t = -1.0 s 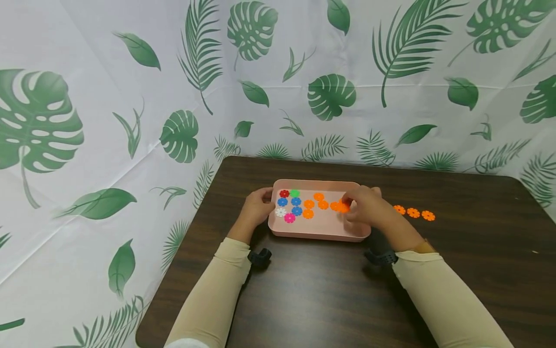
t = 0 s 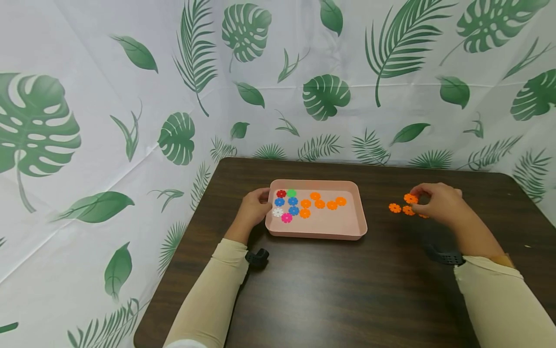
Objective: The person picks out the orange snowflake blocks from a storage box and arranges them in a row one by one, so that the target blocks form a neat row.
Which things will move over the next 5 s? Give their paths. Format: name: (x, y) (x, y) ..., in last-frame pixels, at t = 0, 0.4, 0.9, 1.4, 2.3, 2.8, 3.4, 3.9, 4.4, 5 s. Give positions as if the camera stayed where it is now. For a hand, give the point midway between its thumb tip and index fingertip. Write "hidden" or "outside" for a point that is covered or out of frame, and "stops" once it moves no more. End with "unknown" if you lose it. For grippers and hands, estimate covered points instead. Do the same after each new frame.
orange snowflake block: (410, 198) (435, 204) (441, 215) (439, 215) (441, 210) stops
right hand: (413, 200) (439, 206) (445, 215) (443, 215) (427, 197) (402, 180) (360, 179) (331, 188) (311, 202) (312, 205)

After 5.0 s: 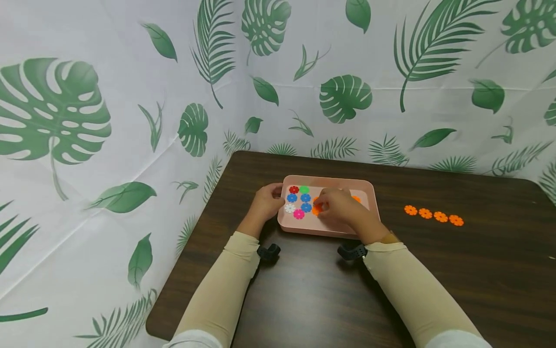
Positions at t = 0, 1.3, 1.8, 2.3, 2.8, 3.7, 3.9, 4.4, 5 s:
orange snowflake block: (317, 210) (323, 223) (335, 215) (360, 202) (400, 199) (474, 219) (475, 220) (477, 224) (479, 228)
left hand: (286, 193) (288, 207) stops
right hand: (319, 211) (325, 227) (336, 219) (364, 205) (402, 201) (480, 221) unknown

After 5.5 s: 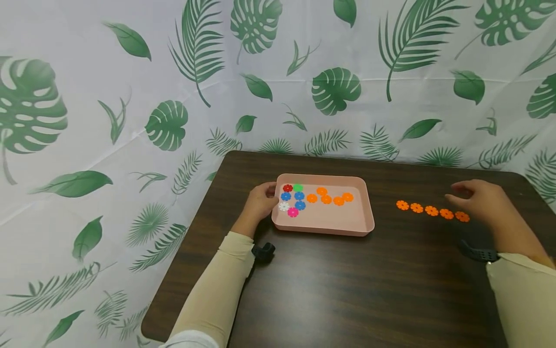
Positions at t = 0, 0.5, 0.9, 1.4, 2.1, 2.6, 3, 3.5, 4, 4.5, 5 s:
orange snowflake block: (312, 198) (312, 198) (312, 198) (312, 198) (312, 198) (312, 198) (312, 199) (311, 200) (310, 200) (310, 200) (331, 212)
right hand: (451, 193) (426, 177) (396, 172) (362, 171) (325, 186) (315, 197) (315, 199) stops

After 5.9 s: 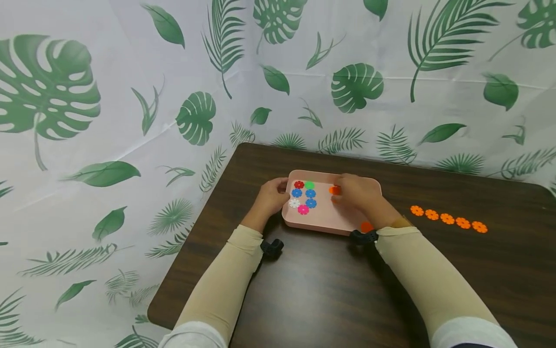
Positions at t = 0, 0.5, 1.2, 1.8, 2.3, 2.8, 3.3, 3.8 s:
orange snowflake block: (338, 198) (337, 197) (336, 199) (340, 197) (374, 192) (439, 202) (490, 227) (487, 240)
right hand: (338, 196) (341, 201) (339, 203) (343, 198) (377, 194) (441, 204) (498, 231) (494, 243)

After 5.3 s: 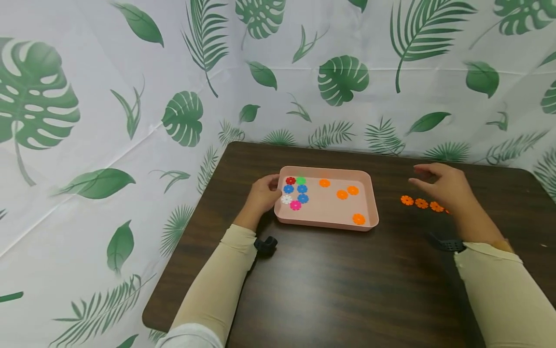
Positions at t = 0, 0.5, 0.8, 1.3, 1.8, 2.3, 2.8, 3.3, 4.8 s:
orange snowflake block: (325, 183) (325, 183) (325, 183) (324, 183) (324, 185) (323, 185) (322, 186) (323, 187) (404, 184)
right hand: (413, 175) (349, 175) (332, 182) (331, 189) (327, 188) (326, 189) (326, 191) (327, 192) (407, 187)

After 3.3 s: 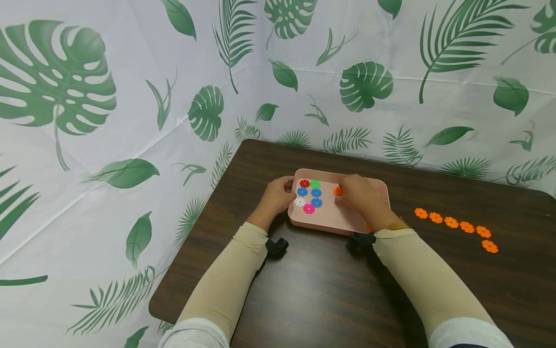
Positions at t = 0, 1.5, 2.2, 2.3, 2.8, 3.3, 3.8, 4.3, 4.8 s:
orange snowflake block: (338, 191) (423, 195) (428, 221) (427, 221) (429, 220) stops
right hand: (341, 197) (425, 198) (429, 226) (429, 227) (432, 228) (436, 210) (404, 193) (371, 191) (360, 199)

